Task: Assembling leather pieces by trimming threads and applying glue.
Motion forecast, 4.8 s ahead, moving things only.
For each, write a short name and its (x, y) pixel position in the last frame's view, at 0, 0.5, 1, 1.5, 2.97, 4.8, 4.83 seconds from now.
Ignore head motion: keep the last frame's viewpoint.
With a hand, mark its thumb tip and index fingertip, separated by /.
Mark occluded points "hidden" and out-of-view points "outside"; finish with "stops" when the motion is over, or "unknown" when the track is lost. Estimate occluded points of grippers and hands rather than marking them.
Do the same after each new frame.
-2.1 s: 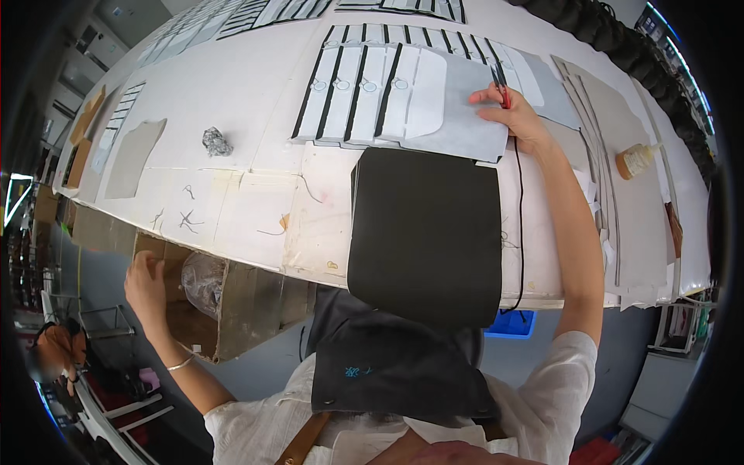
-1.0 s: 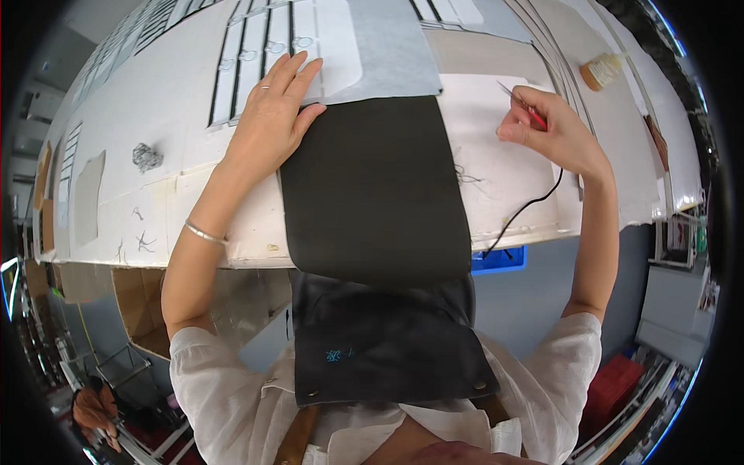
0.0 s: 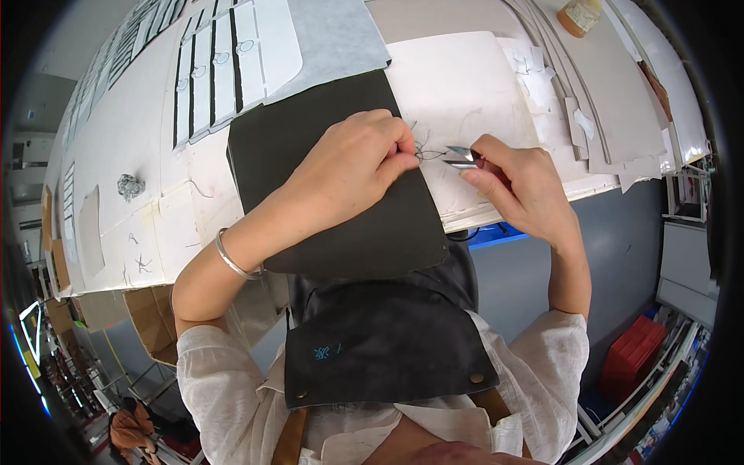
red-handled thread snips: (470, 158) (438, 162) (444, 170) (470, 252) (425, 187) (325, 268) (324, 268)
black leather panel with gray-white backing: (331, 177) (331, 177) (331, 177) (328, 180) (252, 157) (345, 191) (344, 192)
left hand: (408, 156)/(401, 149) (405, 149)/(394, 149) (400, 139)/(393, 144) (126, 295)/(117, 294) (244, 157)/(252, 142) (269, 216)/(263, 209) (264, 212)/(258, 206)
right hand: (465, 173)/(483, 167) (435, 173)/(462, 168) (439, 184)/(462, 178) (445, 257)/(442, 241) (393, 214)/(420, 202) (342, 239)/(348, 240) (342, 238)/(348, 240)

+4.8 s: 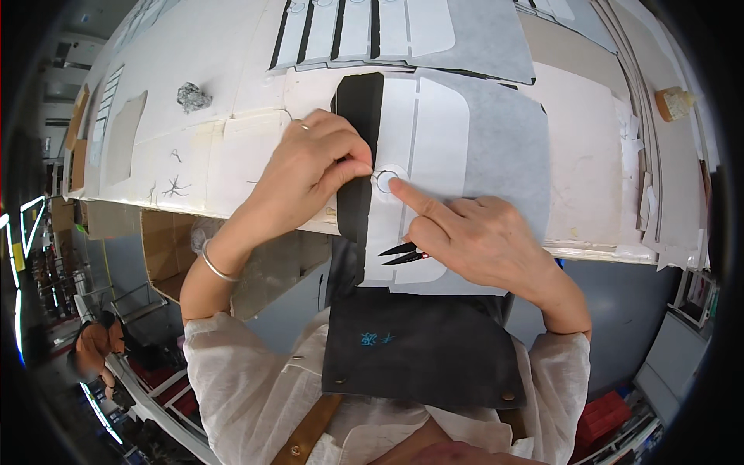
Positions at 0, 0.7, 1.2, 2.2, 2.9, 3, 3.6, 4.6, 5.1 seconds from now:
red-handled thread snips: (410, 252) (407, 254) (409, 255) (437, 159) (417, 141) (417, 141) (411, 145) (547, 33) (583, 7)
black leather panel with gray-white backing: (442, 180) (442, 181) (443, 181) (439, 186) (439, 182) (439, 183) (437, 187) (664, 251) outside
left hand: (364, 173)/(360, 166) (373, 165)/(369, 158) (373, 154)/(365, 146) (364, 155)/(360, 144) (370, 151)/(363, 141) (368, 150)/(361, 141) (359, 148)/(354, 139) unknown
right hand: (438, 227)/(447, 232) (434, 226)/(445, 232) (435, 228)/(445, 231) (429, 185)/(454, 164) (408, 159)/(445, 151) (409, 160)/(445, 151) (400, 164)/(440, 153) (573, 174)/(552, 188) (547, 5)/(577, 18)

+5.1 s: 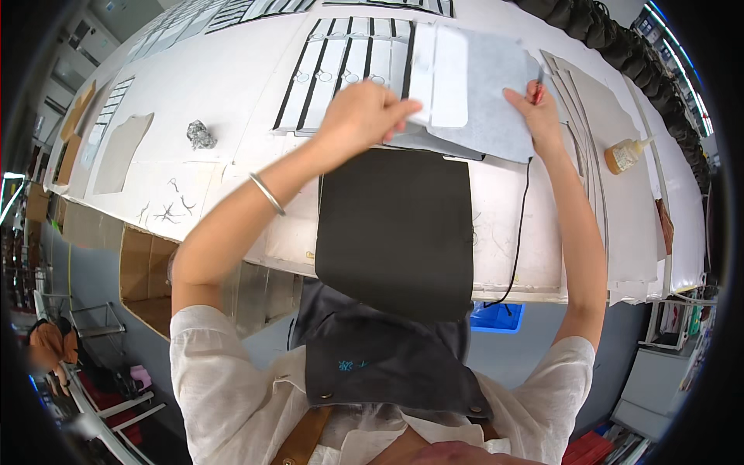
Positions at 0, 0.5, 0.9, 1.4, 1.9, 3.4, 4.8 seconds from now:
red-handled thread snips: (538, 86) (514, 93) (551, 166) (528, 237) (477, 248) (476, 312) (554, 295)
black leather panel with gray-white backing: (474, 88) (451, 102) (449, 115) stops
black leather panel with gray-white backing: (395, 232) (395, 232) (395, 232) (395, 232) (395, 232) (397, 229) (396, 248)
left hand: (423, 104)/(394, 129) (394, 131)/(368, 144) (446, 217)/(449, 208) (457, 242)/(452, 233) (458, 235)/(451, 230) (475, 268)/(427, 292) (305, 252)/(298, 252)
right hand: (506, 88)/(531, 96) (488, 98)/(511, 102) (537, 177)/(546, 187) (516, 247)/(523, 240) (477, 255)/(493, 257) (448, 305)/(438, 302) (530, 275)/(520, 278)

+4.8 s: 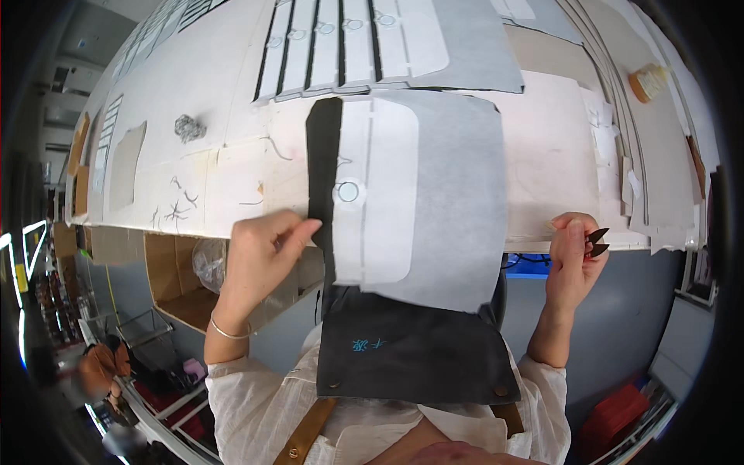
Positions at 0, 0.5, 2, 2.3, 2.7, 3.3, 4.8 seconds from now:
red-handled thread snips: (594, 244) (391, 252) (389, 254) (390, 254) (393, 172) (378, 165) (386, 144)
left hand: (309, 221)/(303, 222) (338, 183)/(334, 174) (347, 184)/(337, 177) (340, 178)/(334, 170) (350, 199)/(333, 147) (355, 204)/(331, 142) (340, 173)/(336, 162)
right hand: (565, 221)/(554, 225) (407, 231)/(376, 206) (404, 231)/(371, 211) (404, 232)/(376, 212) (383, 189)/(402, 172) (376, 174)/(399, 169) (374, 162)/(405, 154)

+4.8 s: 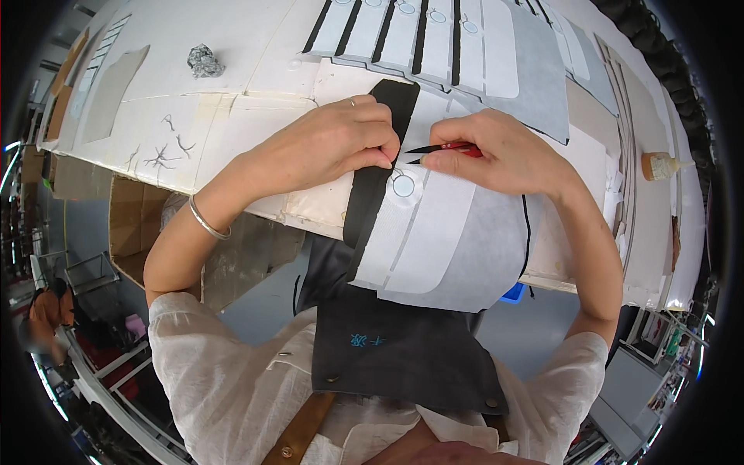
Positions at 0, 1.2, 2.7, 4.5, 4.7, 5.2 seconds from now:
red-handled thread snips: (444, 151) (435, 149) hidden (526, 230) (535, 238) (523, 230)
black leather panel with gray-white backing: (444, 203) (444, 203) (637, 261) (575, 125) stops
right hand: (431, 165)/(457, 166) (417, 160)/(466, 159) (570, 214)/(539, 198) (527, 239)/(540, 241) (535, 246)/(547, 250) (522, 238)/(536, 241)

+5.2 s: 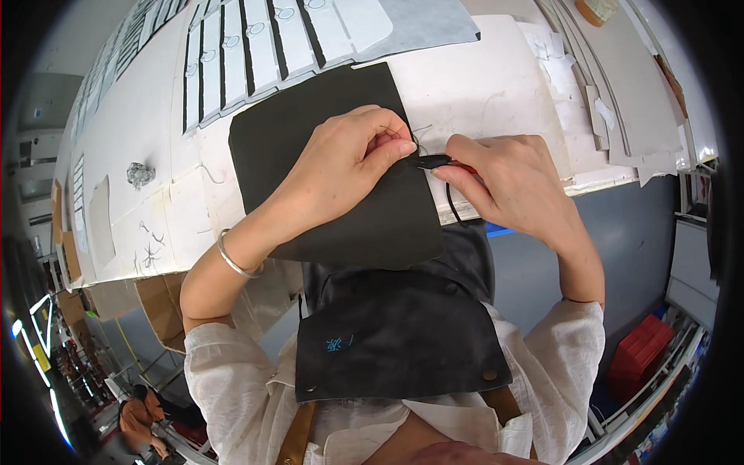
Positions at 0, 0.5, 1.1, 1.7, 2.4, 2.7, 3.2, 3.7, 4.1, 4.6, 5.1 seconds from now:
red-handled thread snips: (442, 163) (449, 167) (443, 156) (452, 143) (467, 185) (477, 254) (476, 263) (460, 265) (487, 186) (589, 160) (361, 243)
black leather panel with gray-white backing: (332, 167) (332, 167) (332, 167) (332, 167) (332, 167) (335, 170) (342, 184) (338, 178) (317, 157) (382, 169) (373, 175)
left hand: (405, 147)/(397, 146) (408, 154)/(400, 150) (391, 145)/(396, 127) (410, 151)/(402, 149) (404, 133)/(398, 139) (151, 208)/(157, 211) (228, 248)/(234, 266) (396, 229)/(361, 241) (225, 92)/(265, 76) (292, 224)/(289, 251) (284, 197)/(282, 184)
right hand: (441, 172)/(469, 165) (451, 176)/(477, 171) (441, 168)/(466, 159) (451, 153)/(478, 148) (453, 200)/(472, 192) (454, 259)/(454, 240) (432, 265)/(452, 263) (422, 277)/(444, 261) (431, 195)/(476, 211) (547, 138)/(565, 171) (370, 221)/(378, 215)

